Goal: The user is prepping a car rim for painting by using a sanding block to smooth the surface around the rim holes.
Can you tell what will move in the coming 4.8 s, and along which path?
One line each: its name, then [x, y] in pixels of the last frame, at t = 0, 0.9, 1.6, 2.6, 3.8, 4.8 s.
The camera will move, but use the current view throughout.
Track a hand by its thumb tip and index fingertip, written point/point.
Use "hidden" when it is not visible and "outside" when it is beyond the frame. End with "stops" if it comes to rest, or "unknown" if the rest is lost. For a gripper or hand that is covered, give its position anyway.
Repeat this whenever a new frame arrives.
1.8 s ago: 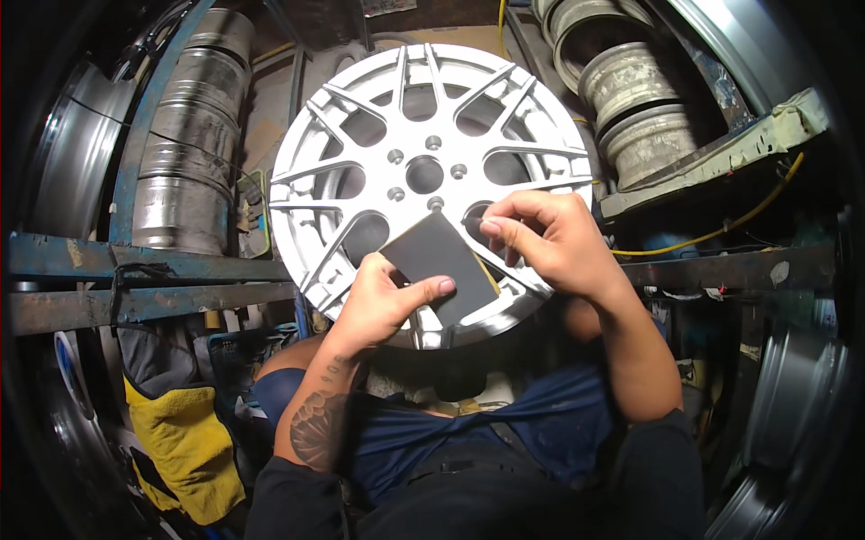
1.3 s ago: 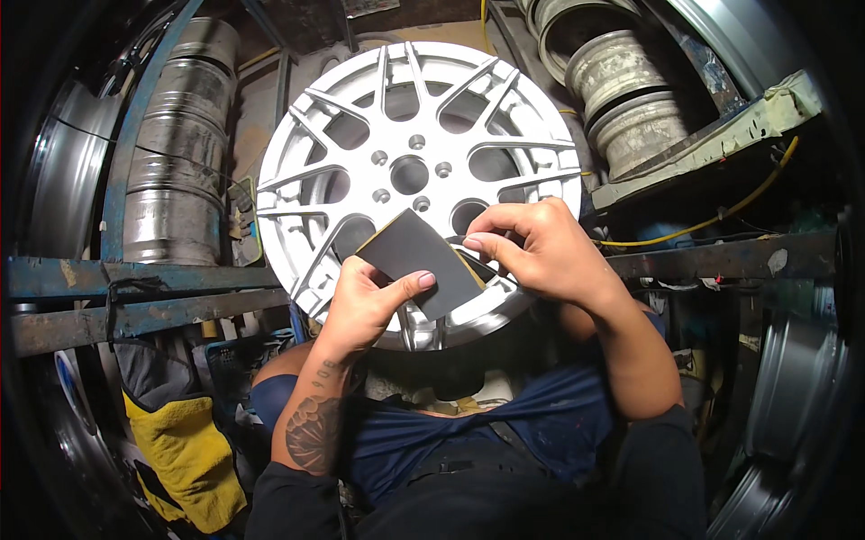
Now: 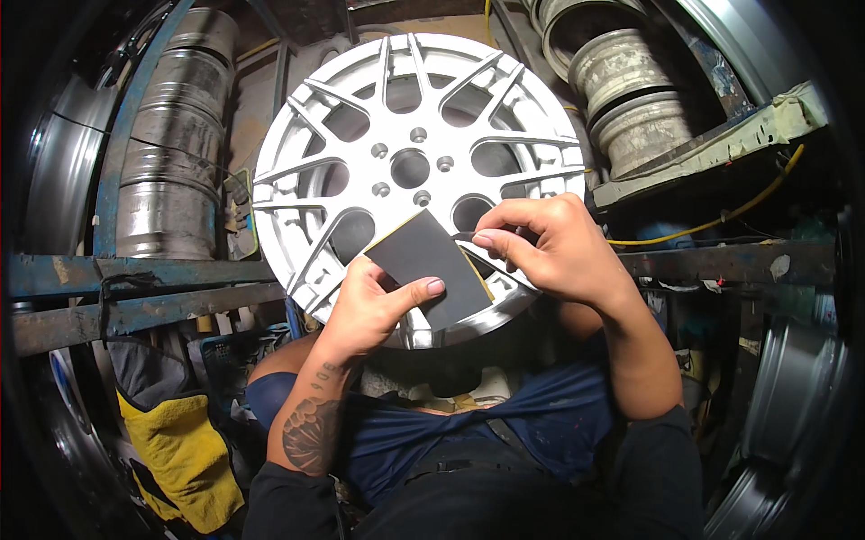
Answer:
dark sandpaper sheet with tan backing: [428, 266] [435, 272] [436, 294] [417, 277] [411, 292] [435, 257]
left hand: [442, 280]/[440, 257] [448, 278]/[444, 251] [428, 258]/[431, 255] [379, 231]/[407, 211] [418, 264]/[379, 183] [414, 265]/[394, 213]
right hand: [489, 234]/[486, 231] [459, 234]/[458, 229] [475, 187]/[470, 191] [462, 245]/[451, 226] [436, 264]/[410, 236] [448, 240]/[436, 233]

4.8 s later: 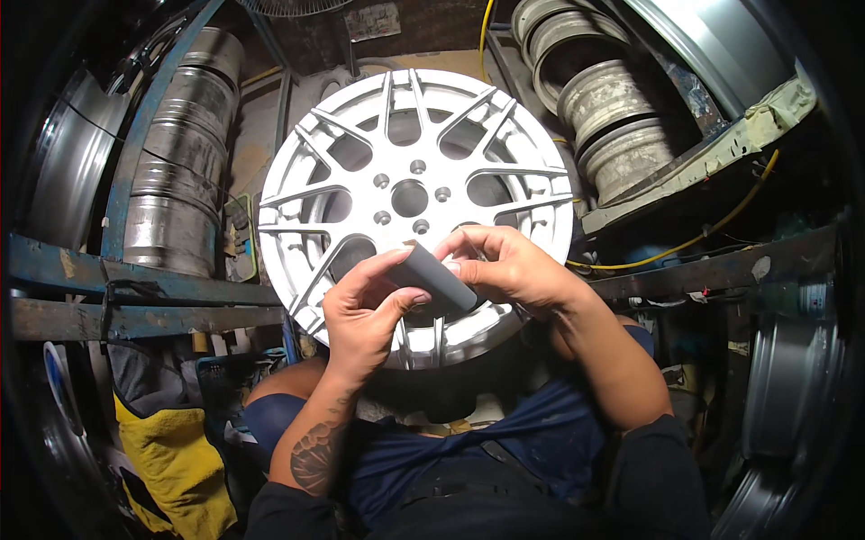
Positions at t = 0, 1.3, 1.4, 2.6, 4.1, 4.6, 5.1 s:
dark sandpaper sheet with tan backing: [435, 279] [429, 281] [430, 282] [423, 324] [387, 246] [367, 262] [365, 263]
left hand: [416, 287]/[397, 238] [418, 278]/[410, 253] [418, 278]/[410, 253] [413, 275]/[407, 281] [389, 244]/[389, 234] [397, 253]/[399, 248] [400, 260]/[400, 254]
right hand: [448, 263]/[436, 258] [440, 255]/[445, 252] [440, 254]/[446, 253] [423, 300]/[425, 295] [449, 253]/[426, 216] [468, 269]/[417, 252] [469, 277]/[417, 261]

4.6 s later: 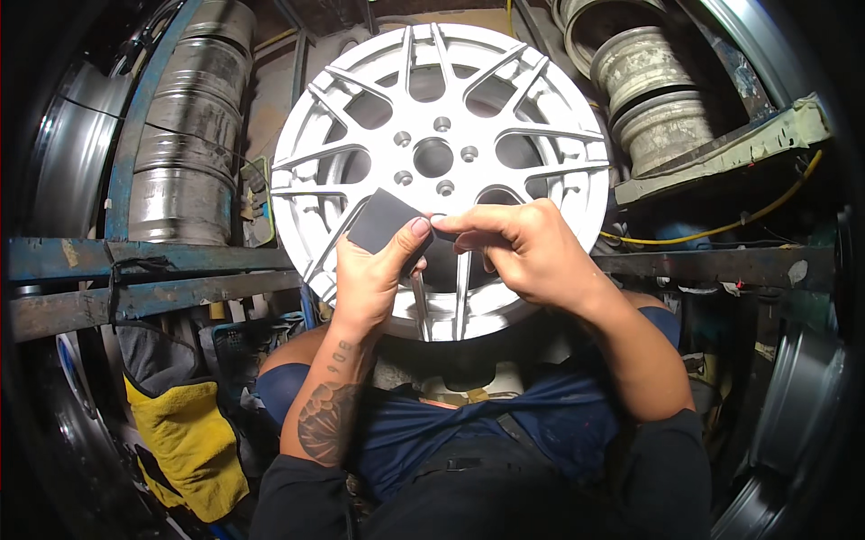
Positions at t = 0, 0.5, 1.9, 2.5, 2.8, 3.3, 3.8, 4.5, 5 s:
dark sandpaper sheet with tan backing: [387, 225] [384, 227] [498, 312] [436, 262] [469, 242] [417, 254] [464, 277] [464, 283] [467, 264]
thin metal blade: [443, 232] [447, 234] [526, 71] [488, 226] [516, 198] hidden hidden [698, 398] hidden
left hand: [420, 217]/[422, 210] [423, 224]/[423, 217] [512, 320]/[505, 313] [478, 282]/[476, 234] [469, 273]/[459, 205] [374, 192]/[462, 205] [470, 236]/[484, 211] [498, 289]/[493, 252] [504, 270]/[499, 253]
right hand: [497, 236]/[442, 215] [498, 244]/[441, 225] [517, 128]/[517, 111] [463, 252]/[463, 243] [482, 212]/[486, 216] [469, 281]/[451, 258] [670, 335]/[689, 311] [697, 395]/[696, 398] [598, 335]/[601, 308]

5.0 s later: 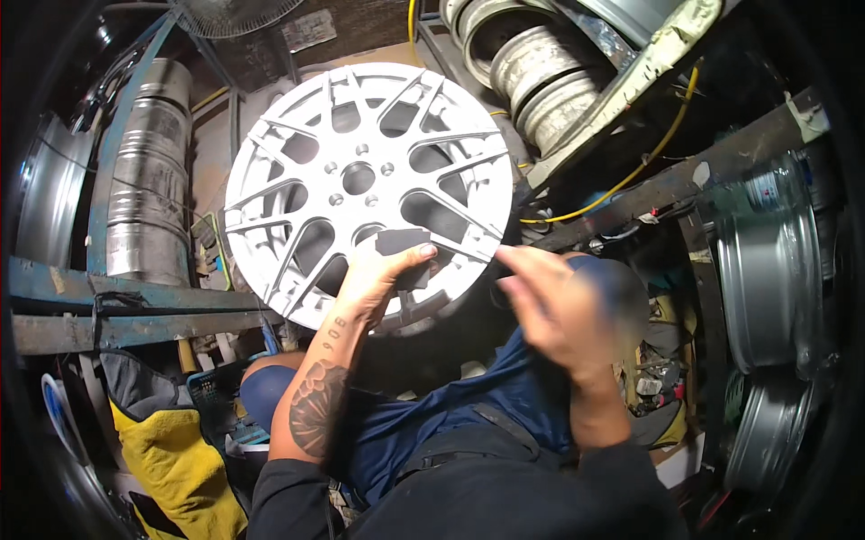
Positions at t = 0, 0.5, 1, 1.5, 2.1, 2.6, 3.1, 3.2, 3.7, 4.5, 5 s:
dark sandpaper sheet with tan backing: [404, 251] [359, 230] [449, 159] [451, 180] hidden hidden [437, 185] [439, 172] [449, 187] [466, 200] [461, 205]
silver multi-spoke car rim: [359, 180] [359, 180] [359, 180] [359, 180] [359, 180] [359, 180] [359, 180] [359, 180] [366, 182] [373, 197] [379, 208]
left hand: [435, 249]/[430, 238] [389, 219]/[386, 214] [394, 239]/[384, 233] [439, 343]/[430, 308] [429, 316]/[428, 291] [392, 285]/[398, 278] [398, 258]/[391, 265] [359, 240]/[358, 238] [287, 224]/[280, 216] [313, 234]/[310, 241] [319, 229]/[314, 239]
right hand: [528, 279]/[521, 252] [392, 240]/[361, 196] [468, 164]/[442, 133] [485, 181]/[436, 163] [364, 219]/[356, 208] [349, 234]/[353, 230] [451, 180]/[443, 163] [451, 168]/[450, 153] [458, 183]/[455, 169] [474, 199]/[474, 194] [466, 201]/[467, 195]

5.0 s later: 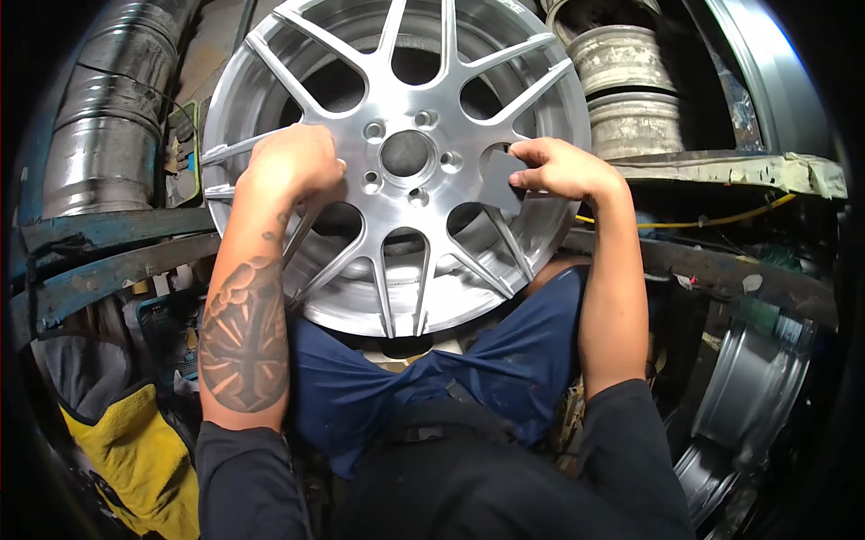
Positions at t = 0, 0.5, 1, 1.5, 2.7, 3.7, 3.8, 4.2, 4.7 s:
dark sandpaper sheet with tan backing: [503, 181] [458, 138] [459, 130] [453, 100] [397, 128] [463, 93] [468, 93] [442, 101] [439, 110]
small sandpaper piece with tan backing: hidden hidden hidden hidden [182, 313] [386, 135] [385, 133] [390, 152] [395, 158]
silver multi-spoke car rim: [406, 154] [404, 143] [405, 157] [412, 179] stops
left hand: [323, 165]/[312, 174] [321, 166]/[304, 177] [330, 165]/[315, 163] [328, 180]/[315, 181] [197, 289]/[191, 279] [377, 134]/[356, 115] [375, 139]/[352, 122] [379, 153]/[355, 142] [380, 176]/[360, 119]
right hand: [512, 180]/[512, 172] [473, 139]/[478, 123] [471, 130]/[471, 106] [472, 106]/[467, 84] [405, 148]/[407, 111] [459, 95]/[454, 62] [462, 96]/[457, 64] [438, 107]/[433, 78] [441, 113]/[433, 87]

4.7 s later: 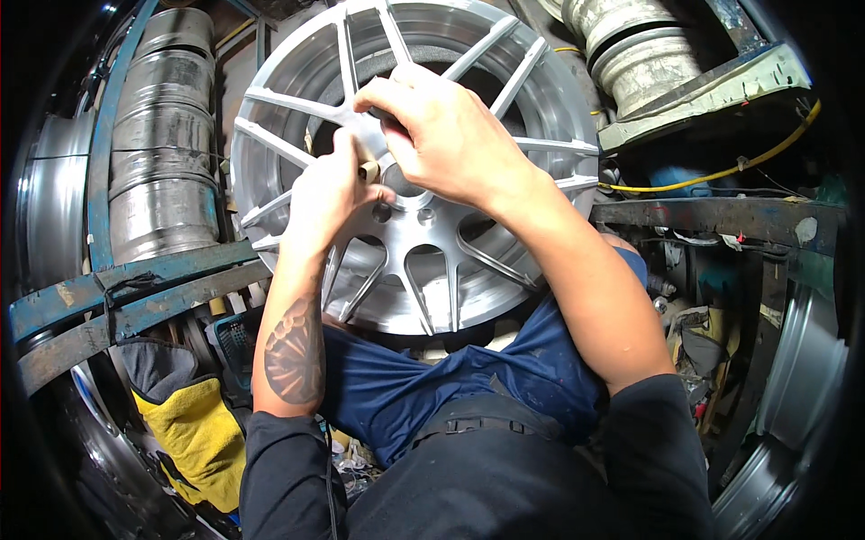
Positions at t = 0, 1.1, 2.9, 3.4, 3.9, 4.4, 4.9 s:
dark sandpaper sheet with tan backing: [383, 121] hidden hidden [392, 107] [354, 116] [385, 116] [388, 131]
small sandpaper piece with tan backing: [368, 171] [368, 170] [364, 163] [358, 168] [348, 177] stops
left hand: [387, 186]/[352, 143] [417, 243]/[415, 212] [417, 179]/[404, 145] [348, 110]/[359, 96] [322, 97]/[335, 82] [362, 98]/[361, 75] [354, 101]/[360, 98]
right hand: [386, 123]/[370, 105] [378, 117]/[364, 96] [404, 108]/[384, 79] [396, 122]/[383, 61] [377, 139]/[360, 90] [387, 104]/[379, 67] [393, 99]/[382, 84]

